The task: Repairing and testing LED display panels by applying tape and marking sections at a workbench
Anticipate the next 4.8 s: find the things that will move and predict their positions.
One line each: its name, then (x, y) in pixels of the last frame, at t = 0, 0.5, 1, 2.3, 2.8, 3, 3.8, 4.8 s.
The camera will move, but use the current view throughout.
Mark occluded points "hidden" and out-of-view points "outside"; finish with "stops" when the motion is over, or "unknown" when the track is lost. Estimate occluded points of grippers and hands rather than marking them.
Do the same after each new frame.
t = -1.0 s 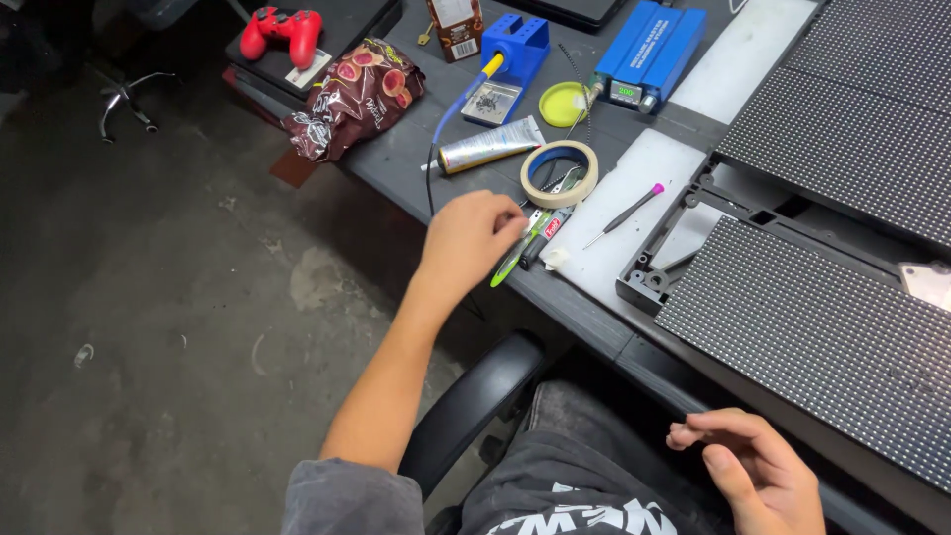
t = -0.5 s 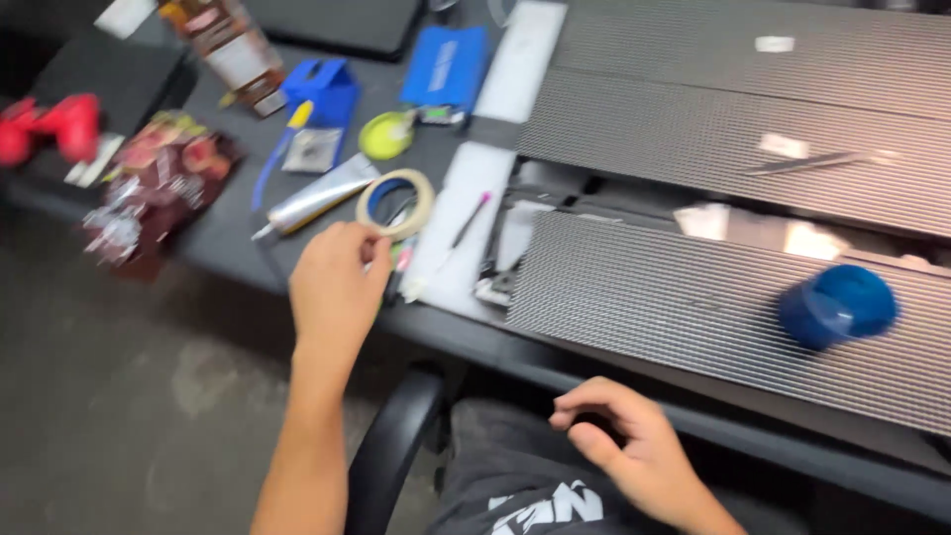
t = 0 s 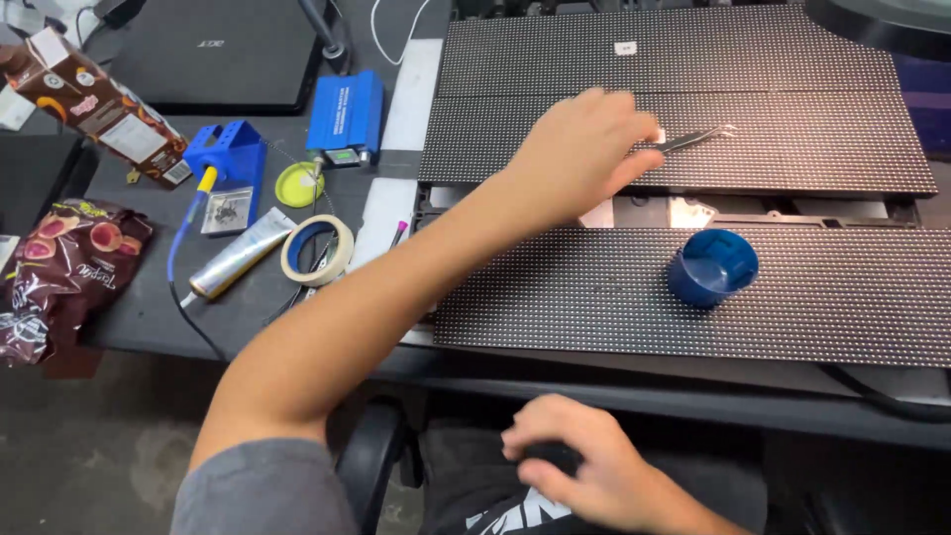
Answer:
dark metal tweezers: (684, 143) (623, 176) (532, 225) (511, 321) (505, 316) (504, 320) (508, 325) (531, 276)

